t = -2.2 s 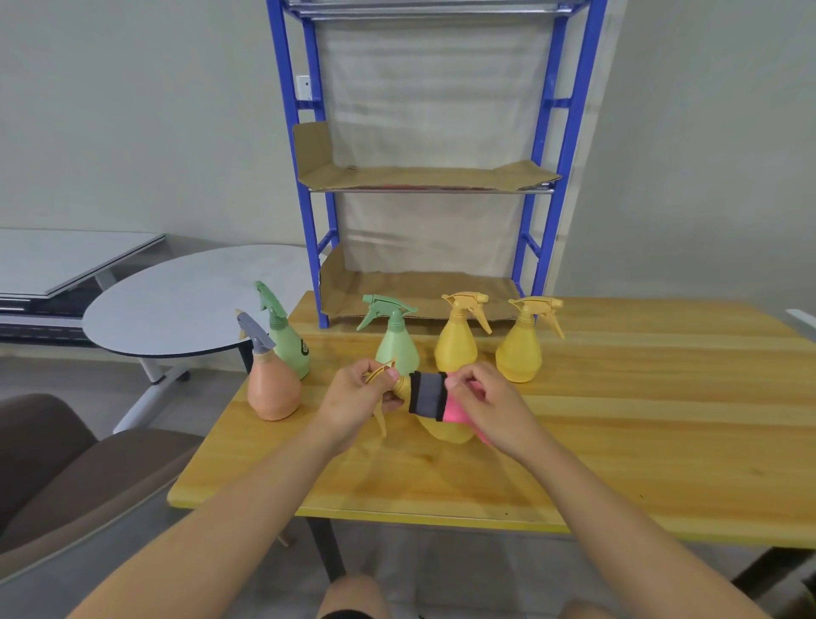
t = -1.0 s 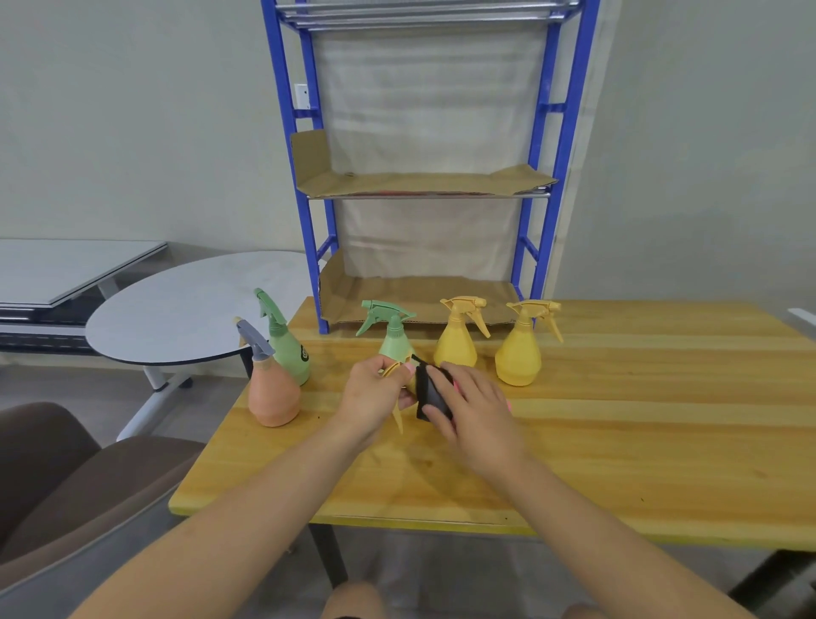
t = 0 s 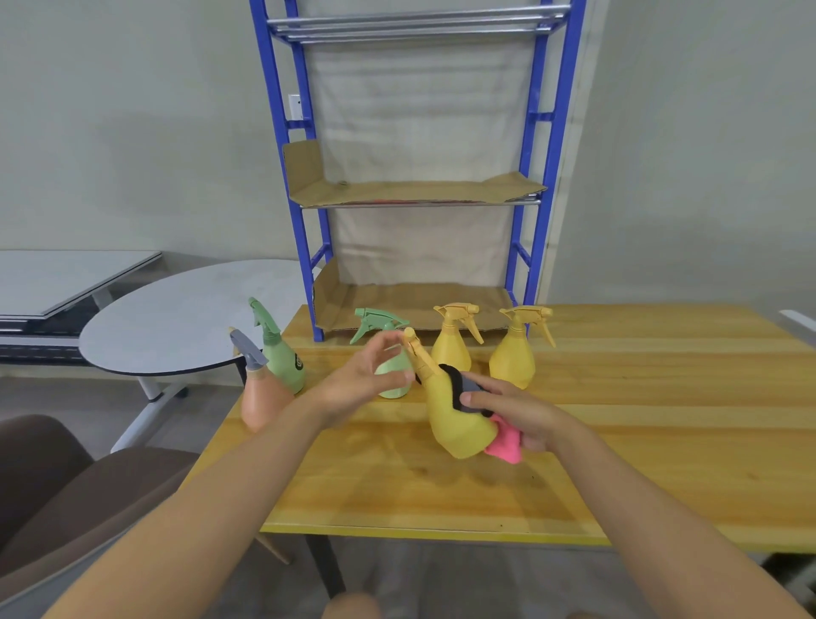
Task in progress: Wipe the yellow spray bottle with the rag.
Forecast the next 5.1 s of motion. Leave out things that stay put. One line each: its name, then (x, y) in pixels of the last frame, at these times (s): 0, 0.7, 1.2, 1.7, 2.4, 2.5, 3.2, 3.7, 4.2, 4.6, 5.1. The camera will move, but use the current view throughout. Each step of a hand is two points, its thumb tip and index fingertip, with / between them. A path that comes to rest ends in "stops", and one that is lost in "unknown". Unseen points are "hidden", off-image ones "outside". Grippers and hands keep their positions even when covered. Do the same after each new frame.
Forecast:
gray and pink rag: (482, 411) (453, 381) (459, 403) (435, 388) (469, 392) (474, 402) (437, 373) (432, 370) (470, 373) (444, 401) (467, 417)
yellow spray bottle: (447, 406) (442, 393) (426, 385) (408, 366) (445, 398) (447, 404) (429, 393) (424, 367) (434, 368) (430, 398) (420, 427)
left hand: (419, 374)/(419, 340) (427, 348)/(417, 350) (407, 347)/(397, 353) (410, 349)/(401, 359) (432, 370)/(430, 331) (424, 382)/(427, 351) (426, 353)/(416, 357) (427, 343)/(416, 358) (412, 323)/(409, 338) (434, 354)/(427, 362) (436, 362)/(432, 350)
right hand: (455, 400)/(445, 380) (448, 371)/(435, 372) (456, 391)/(448, 367) (430, 410)/(435, 367) (454, 402)/(457, 367) (458, 404)/(455, 374) (427, 387)/(435, 361) (426, 379)/(441, 346) (464, 396)/(468, 354) (421, 409)/(435, 359) (457, 384)/(449, 382)

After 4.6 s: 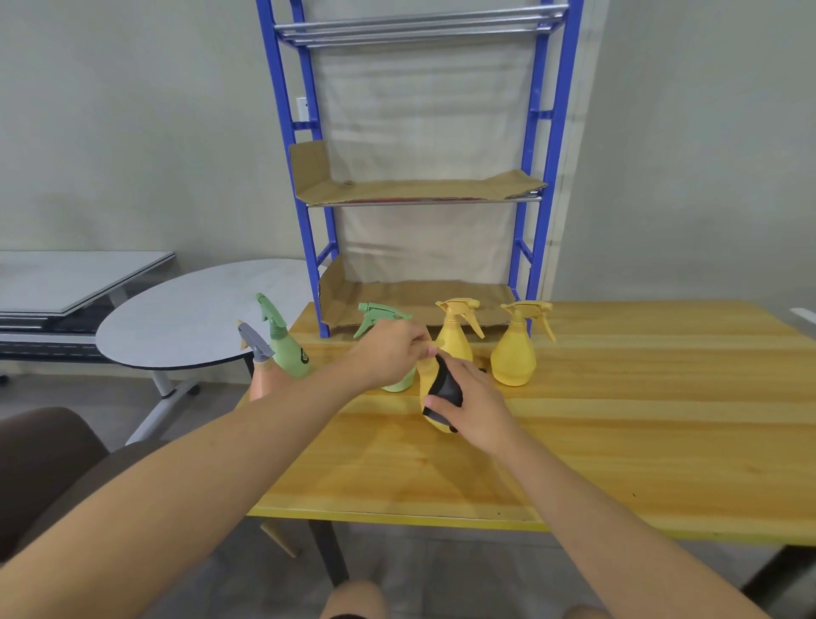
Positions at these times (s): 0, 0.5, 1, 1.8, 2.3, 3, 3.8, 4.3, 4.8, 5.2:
gray and pink rag: (444, 392) (466, 408) (429, 388) (442, 399) (486, 421) (448, 414) (405, 420) (397, 432) (346, 425) (357, 413)
yellow spray bottle: (430, 388) (419, 417) (424, 422) (419, 428) (417, 423) (407, 432) (391, 426) (350, 418) (228, 449) (230, 424)
left hand: (433, 346)/(427, 353) (435, 354)/(432, 342) (417, 390)/(410, 354) (406, 369)/(401, 365) (411, 372)/(409, 357) (411, 383)/(418, 368) (399, 364)/(392, 361) (348, 364)/(333, 373) (213, 387)/(196, 392) (225, 357)/(201, 367)
right hand: (421, 399)/(436, 351) (457, 376)/(449, 374) (420, 354)/(405, 354) (427, 403)/(430, 384) (479, 418)/(478, 386) (445, 417)/(442, 397) (417, 450)/(404, 428) (418, 442)/(400, 425) (364, 433)/(347, 418) (376, 422)/(360, 408)

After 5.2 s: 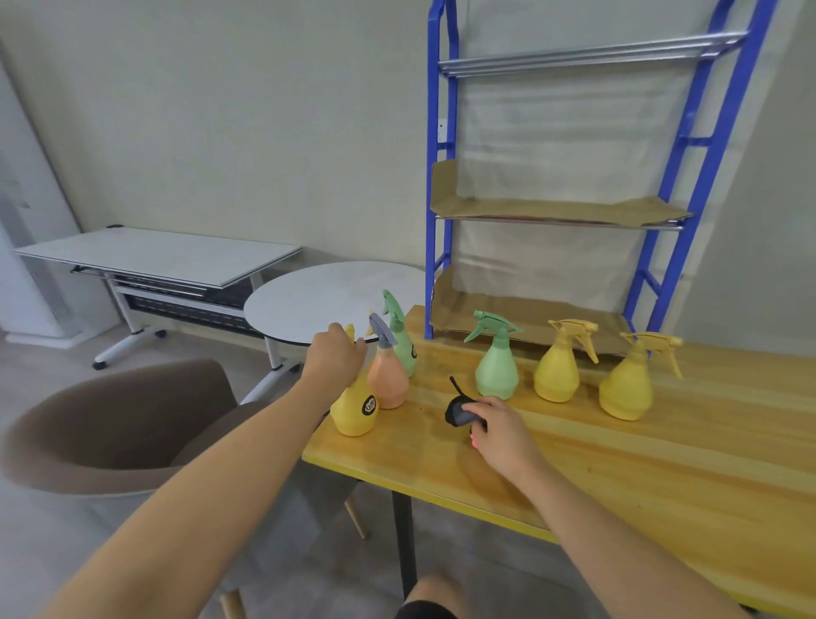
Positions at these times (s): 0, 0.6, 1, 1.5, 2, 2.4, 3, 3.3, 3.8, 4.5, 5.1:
gray and pink rag: (462, 411) (604, 419) (738, 427) (727, 441) (636, 443) (586, 437) (612, 433) (599, 397) (550, 393) (561, 415) (567, 434)
yellow spray bottle: (629, 382) (629, 382) (631, 381) (637, 416) (562, 427) (526, 419) (532, 411) (544, 376) (545, 386) (541, 400) (542, 417)
left hand: (361, 339)/(340, 344) (545, 336)/(533, 331) (652, 345)/(654, 340) (664, 370)/(658, 362) (549, 375)/(550, 373) (526, 371)/(514, 359) (541, 358)/(540, 367) (550, 326)/(548, 330) (548, 346)/(555, 355) (545, 354)/(550, 363) (532, 379)/(594, 348)
right hand: (479, 423)/(464, 407) (627, 419)/(616, 404) (757, 415)/(739, 411) (746, 427)/(728, 422) (646, 423)/(630, 414) (595, 417)/(575, 410) (622, 415)/(604, 404) (613, 379)/(591, 368) (550, 370)/(542, 356) (548, 409)/(558, 373) (558, 429)/(564, 391)

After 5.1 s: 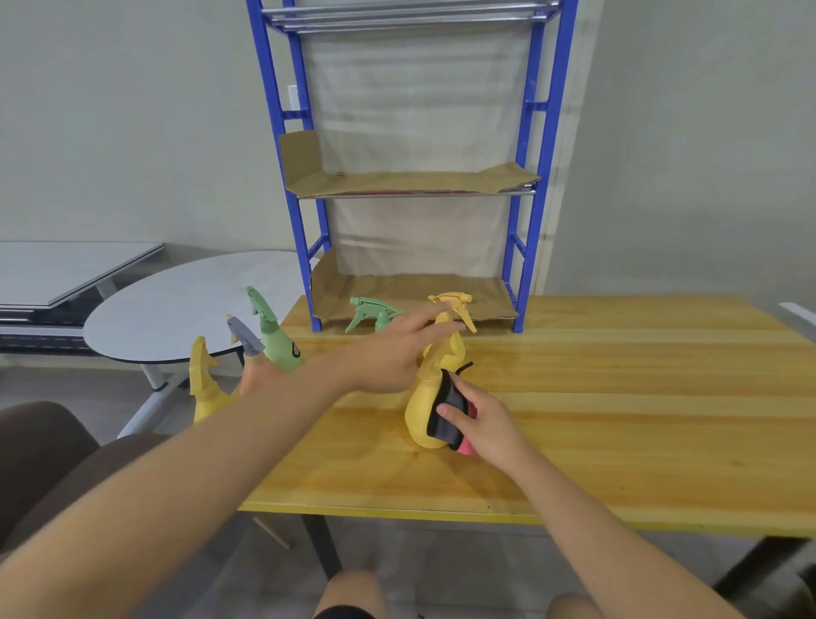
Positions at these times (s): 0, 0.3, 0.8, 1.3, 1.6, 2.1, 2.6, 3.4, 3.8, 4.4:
gray and pink rag: (450, 411) (453, 409) (445, 408) (437, 400) (443, 411) (428, 410) (440, 412) (415, 404) stops
yellow spray bottle: (428, 397) (426, 401) (428, 400) (422, 398) (423, 399) (408, 396) (406, 391) (400, 392) (399, 396) (399, 399)
left hand: (409, 364)/(463, 322) (428, 362)/(443, 357) (441, 361)/(430, 359) (438, 358)/(423, 357) (439, 359)/(421, 358) (430, 334)/(404, 359) (412, 364)/(414, 354) (429, 341)/(401, 344) stops
right hand: (441, 409)/(444, 368) (444, 403)/(447, 366) (432, 409)/(435, 380) (424, 397)/(432, 386) (428, 409)/(434, 386) (412, 420)/(424, 374) (430, 413)/(431, 384) (400, 411)/(415, 369) (398, 418)/(411, 374) (395, 425)/(407, 374)

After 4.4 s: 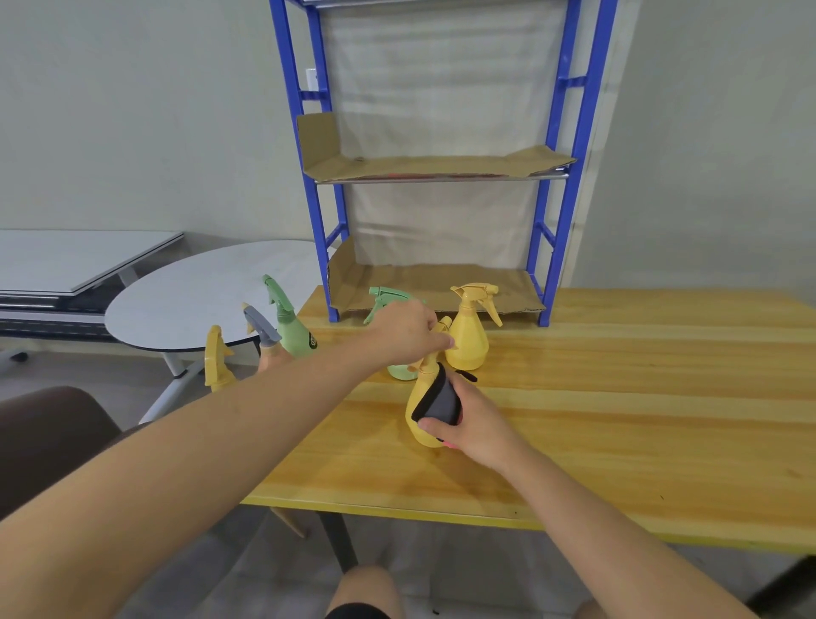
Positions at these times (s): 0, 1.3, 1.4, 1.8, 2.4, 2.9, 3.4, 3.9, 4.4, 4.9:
gray and pink rag: (440, 402) (439, 410) (440, 410) (428, 400) (452, 419) (425, 423) (452, 399) (477, 391) (456, 400) (425, 411)
yellow spray bottle: (422, 396) (417, 392) (416, 390) (412, 390) (390, 404) (311, 405) stops
left hand: (453, 337)/(423, 338) (437, 352)/(417, 352) (439, 352)/(419, 352) (434, 350)/(413, 352) (388, 372)/(376, 364) (294, 361)/(299, 361) (357, 355)/(367, 315) (413, 316)/(408, 305) (390, 340)/(402, 307) (297, 378)/(324, 369)
right hand: (417, 422)/(430, 368) (430, 419)/(441, 369) (429, 422)/(439, 373) (406, 413)/(423, 371) (442, 420)/(445, 411) (415, 427)/(417, 410) (439, 398)/(444, 383) (464, 387)/(468, 379) (441, 396)/(444, 388) (412, 404)/(415, 404)

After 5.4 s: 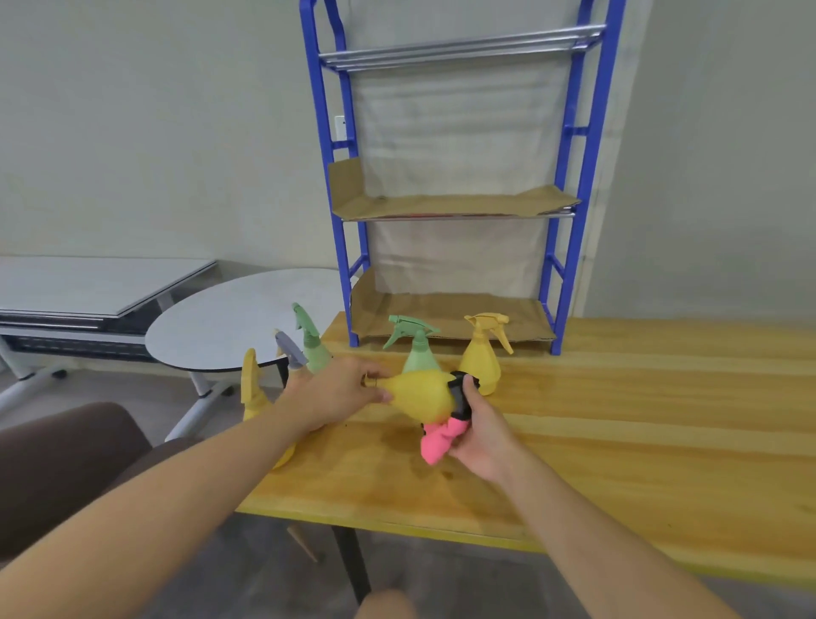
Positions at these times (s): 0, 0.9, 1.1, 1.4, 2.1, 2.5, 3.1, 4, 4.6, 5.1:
gray and pink rag: (449, 421) (441, 424) (441, 427) (452, 426) (482, 419) (448, 392) (461, 418) (487, 439) (497, 396) (469, 393)
yellow spray bottle: (416, 394) (329, 412) (322, 417) (338, 407) stops
green spray bottle: (421, 356) (421, 356) (421, 356) (421, 356) (419, 363) (443, 402) (458, 435) (467, 388) (469, 368) (454, 362)
left hand: (394, 393)/(396, 373) (324, 394)/(327, 378) (321, 399)/(329, 382) (349, 403)/(363, 367) (424, 341)/(415, 328) (447, 352)/(435, 362) (462, 367)/(449, 373) (454, 320)/(449, 328) (467, 333)/(465, 358) (463, 348)/(464, 342)
right hand: (461, 382)/(442, 390) (435, 401)/(431, 409) (439, 398)/(433, 407) (453, 392)/(446, 404) (491, 389)/(480, 397) (454, 371)/(448, 369) (441, 421)/(452, 401) (494, 387)/(469, 395) (472, 390)/(508, 365) (444, 394)/(462, 357)

